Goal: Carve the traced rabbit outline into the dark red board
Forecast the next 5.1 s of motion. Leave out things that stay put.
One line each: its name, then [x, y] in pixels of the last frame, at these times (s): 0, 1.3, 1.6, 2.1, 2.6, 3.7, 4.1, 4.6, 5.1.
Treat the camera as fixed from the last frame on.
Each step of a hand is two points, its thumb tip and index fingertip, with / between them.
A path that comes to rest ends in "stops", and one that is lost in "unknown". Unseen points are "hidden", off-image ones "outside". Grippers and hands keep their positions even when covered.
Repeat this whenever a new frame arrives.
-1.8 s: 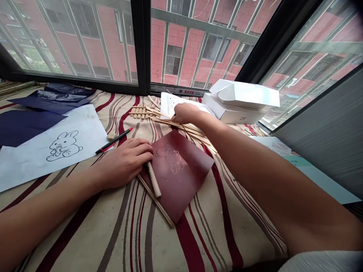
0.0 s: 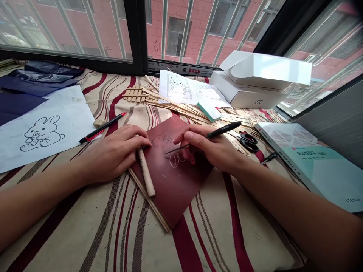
black carving pen: [205, 137] [210, 139] [208, 140] [209, 139] [210, 140] [209, 140] [211, 144] [211, 145] [210, 140]
wooden-handled carving tool: [146, 173] [146, 173] [146, 173] [146, 173] [146, 173] [146, 173] [146, 173] [146, 173] [156, 171]
left hand: [136, 150]/[150, 148] [135, 150]/[149, 149] [136, 149]/[150, 149] [135, 149]/[150, 148] [135, 149]/[149, 149] [135, 149]/[148, 149] [134, 151]/[149, 149] [134, 151]/[149, 149] [136, 153]/[146, 157]
right hand: [178, 135]/[182, 149] [185, 133]/[181, 151] [184, 134]/[181, 152] [182, 134]/[183, 154] [185, 135]/[182, 154] [186, 133]/[183, 154] [186, 140]/[183, 159] [186, 140]/[184, 160] [207, 128]/[192, 128]

